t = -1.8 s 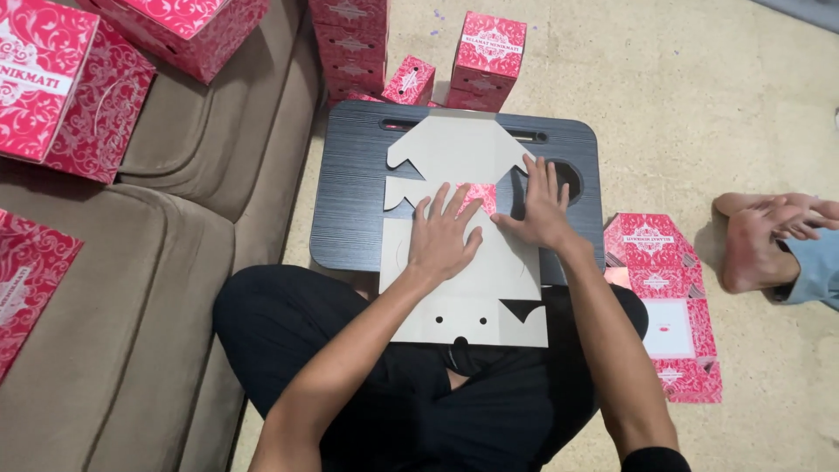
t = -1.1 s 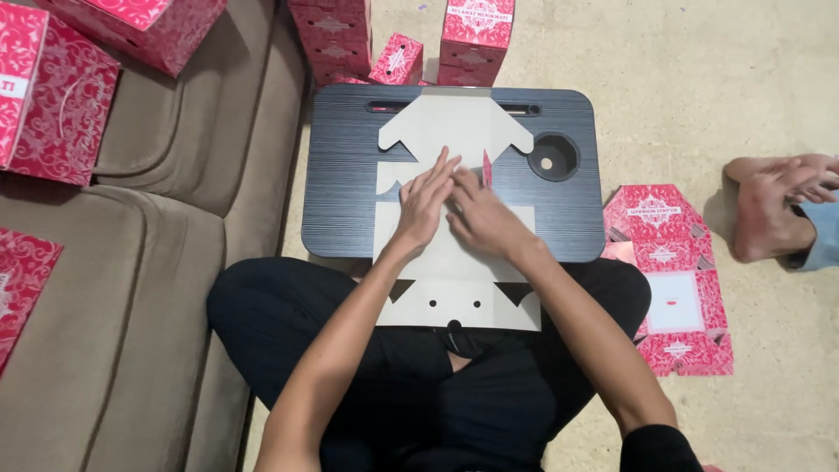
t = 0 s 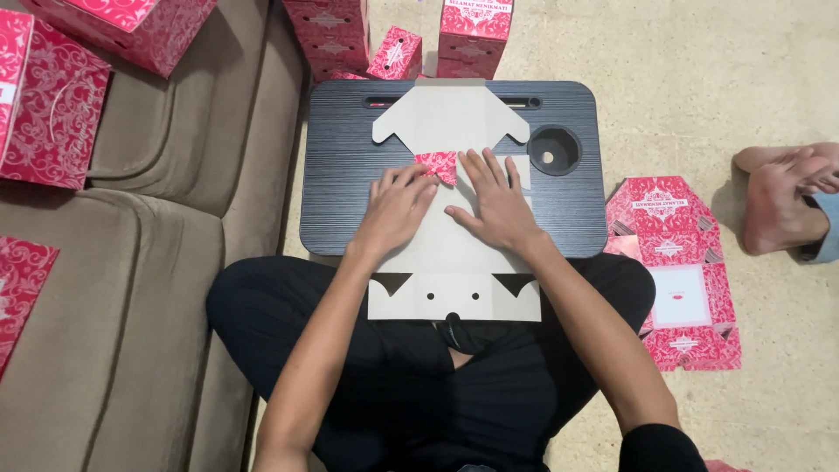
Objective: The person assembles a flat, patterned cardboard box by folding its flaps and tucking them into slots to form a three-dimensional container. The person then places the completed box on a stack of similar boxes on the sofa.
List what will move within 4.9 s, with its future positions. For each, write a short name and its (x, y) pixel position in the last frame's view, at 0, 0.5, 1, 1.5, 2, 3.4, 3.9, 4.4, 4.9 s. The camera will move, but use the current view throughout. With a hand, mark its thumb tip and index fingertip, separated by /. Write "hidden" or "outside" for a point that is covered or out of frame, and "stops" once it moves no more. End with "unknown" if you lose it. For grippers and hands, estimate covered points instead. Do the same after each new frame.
pink patterned cardboard box with plain inside: (452, 203) (453, 205) (453, 207) (452, 197) (442, 186) (447, 174) stops
left hand: (430, 185)/(436, 182) (426, 173)/(433, 164) (427, 186)/(431, 159) (417, 182)/(411, 138) (480, 255)/(487, 226) (467, 219)/(467, 188) (464, 209)/(463, 178) (392, 207)/(347, 186) (390, 190)/(399, 188)
right hand: (443, 207)/(458, 157) (445, 209)/(447, 175) (445, 209)/(449, 176) (444, 202)/(462, 150) (532, 156)/(527, 147) (480, 180)/(513, 116) (475, 248)/(475, 191) (441, 231)/(453, 195) (440, 223)/(452, 191)

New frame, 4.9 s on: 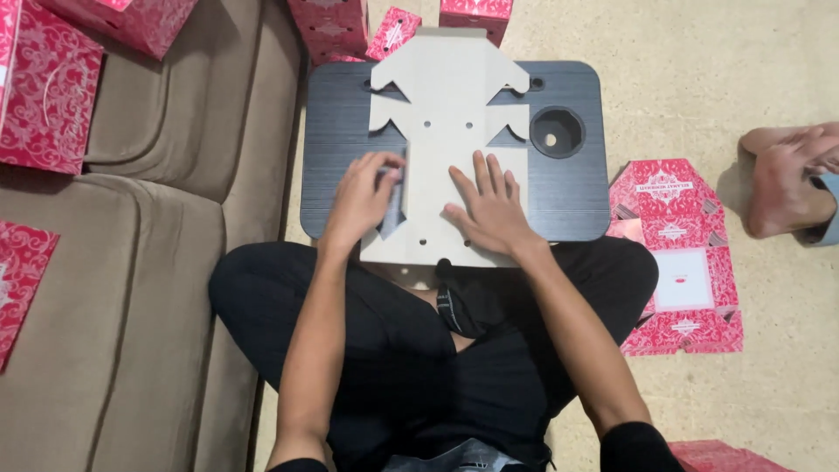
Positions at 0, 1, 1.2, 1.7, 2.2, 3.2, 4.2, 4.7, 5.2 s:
pink patterned cardboard box with plain inside: (450, 149) (445, 147) (444, 145) (444, 148) (445, 147) (436, 120) (452, 121) (477, 131) (493, 166)
left hand: (391, 169)/(400, 167) (423, 191)/(423, 151) (426, 207)/(423, 146) (454, 218)/(445, 136) (415, 275)/(442, 211) (424, 197)/(436, 169) (427, 208)/(439, 170) (429, 190)/(435, 172) (392, 167)/(387, 124)
right hand: (442, 203)/(454, 170) (444, 209)/(444, 166) (445, 211)/(444, 167) (449, 209)/(450, 159) (467, 208)/(460, 161) (443, 188)/(445, 151) (450, 203)/(472, 139) (454, 214)/(470, 180) (424, 207)/(416, 185)

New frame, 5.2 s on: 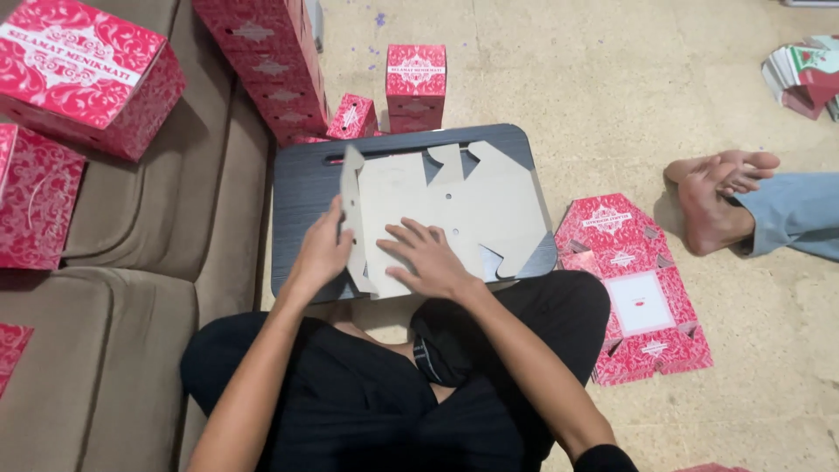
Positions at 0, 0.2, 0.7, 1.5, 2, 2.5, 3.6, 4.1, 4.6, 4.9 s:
left hand: (352, 228)/(344, 191) (334, 254)/(351, 227) (340, 296)/(355, 262) (344, 257)/(343, 244) (344, 259)/(346, 233) (353, 259)/(348, 225) (349, 168)/(343, 156) (346, 224)/(336, 197) stops
right hand: (386, 260)/(378, 242) (384, 264)/(376, 242) (376, 268)/(377, 240) (354, 248)/(386, 241) (339, 253)/(364, 202) (344, 260)/(371, 200) (342, 261)/(366, 204) (343, 260)/(347, 205) (344, 224)/(349, 205) (361, 225)/(358, 201)

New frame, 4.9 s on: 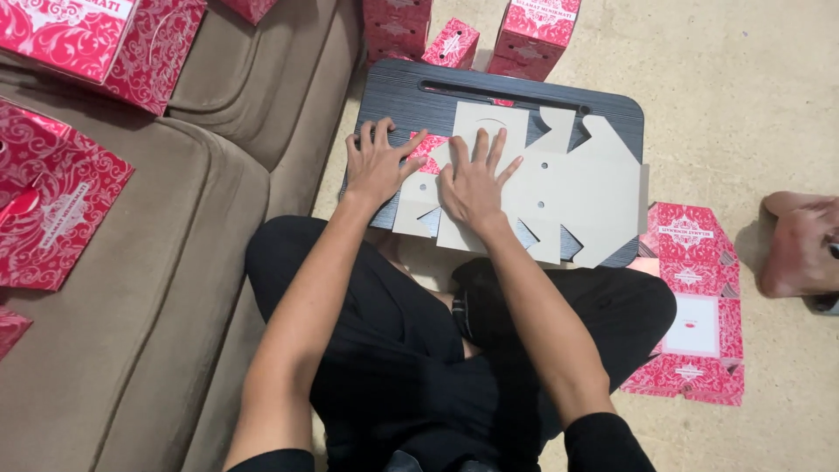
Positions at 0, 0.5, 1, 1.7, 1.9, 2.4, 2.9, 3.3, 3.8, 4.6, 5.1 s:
pink patterned cardboard box with plain inside: (518, 184) (520, 181) (523, 175) (525, 175) (525, 168) (528, 167) (526, 167) (531, 161) (530, 156) (536, 147) (530, 151)
left hand: (423, 159)/(427, 135) (422, 155)/(426, 133) (426, 129)/(409, 146) (456, 250)/(484, 215) (462, 214)/(478, 206) (489, 181)/(487, 163) (484, 181)/(481, 168) (488, 185)/(480, 179) (468, 178)/(469, 175) (419, 187)/(434, 165) (452, 173)/(451, 157)
right hand: (448, 167)/(448, 141) (448, 158)/(451, 137) (538, 220)/(543, 194) (535, 249)/(537, 219) (535, 245)/(537, 219) (545, 196)/(556, 197) (552, 203)/(542, 190) (533, 204)/(516, 157) (526, 206)/(510, 169) (542, 166)/(524, 152) (528, 176)/(511, 167)

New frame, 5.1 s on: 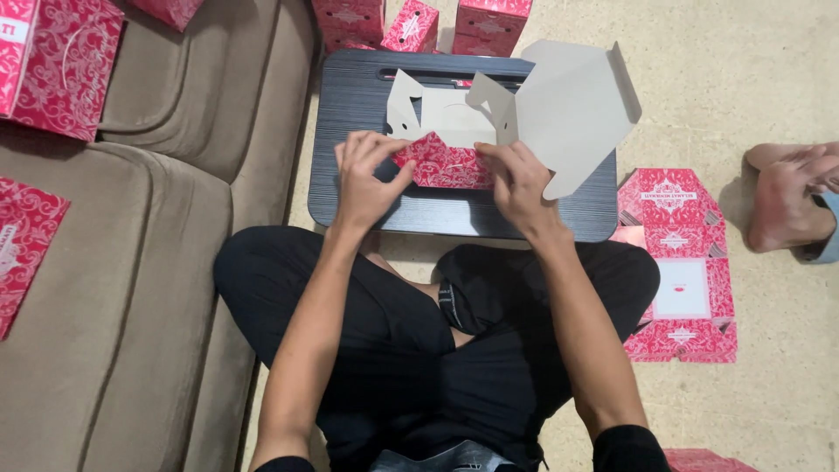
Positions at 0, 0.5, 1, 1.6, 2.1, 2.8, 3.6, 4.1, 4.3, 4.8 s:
pink patterned cardboard box with plain inside: (492, 131) (489, 129) (489, 129) (453, 110) (459, 112) (425, 138) (423, 124) stops
left hand: (414, 163)/(410, 146) (417, 161)/(423, 141) (450, 187)/(458, 181) (501, 198)/(503, 137) (441, 139)/(447, 145) (398, 203)/(431, 188) (451, 160)/(448, 167) (456, 163)/(455, 161) (453, 172)/(454, 153) (410, 224)/(429, 169)
right hand: (493, 157)/(475, 149) (496, 163)/(467, 156) (502, 173)/(475, 171) (507, 142)/(482, 117) (453, 213)/(430, 200) (468, 230)/(474, 183) (496, 186)/(493, 180) (483, 165)/(462, 142) (483, 158)/(469, 137) (484, 161)/(469, 149)

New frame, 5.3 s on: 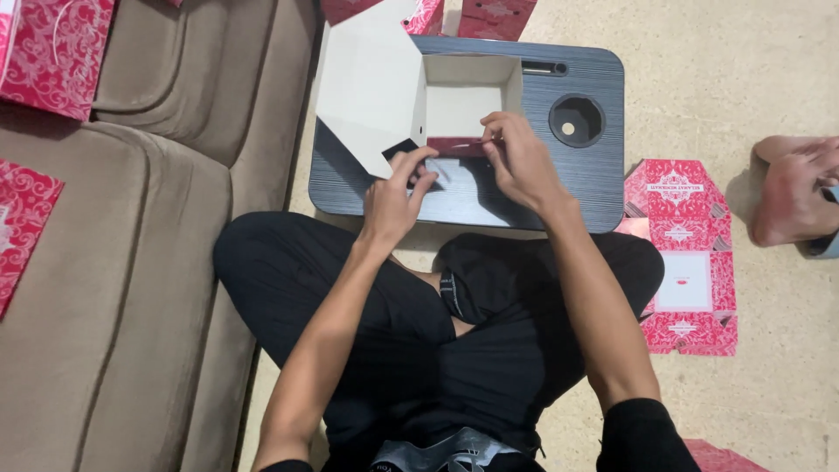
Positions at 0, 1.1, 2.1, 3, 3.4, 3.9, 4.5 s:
pink patterned cardboard box with plain inside: (430, 98) (424, 109) (425, 111) (431, 115) (459, 108) (459, 111) (464, 99)
left hand: (434, 177)/(436, 142) (437, 145)/(429, 138) (449, 140)/(437, 126) (456, 148)/(451, 136) (460, 158)/(453, 151) (450, 148)/(447, 140) (451, 131)/(464, 126)
right hand: (485, 145)/(487, 143) (473, 147)/(481, 145) (505, 137)/(485, 135) (496, 141)/(482, 137) (464, 179)/(461, 165) (515, 116)/(530, 100) (488, 160)/(473, 136)

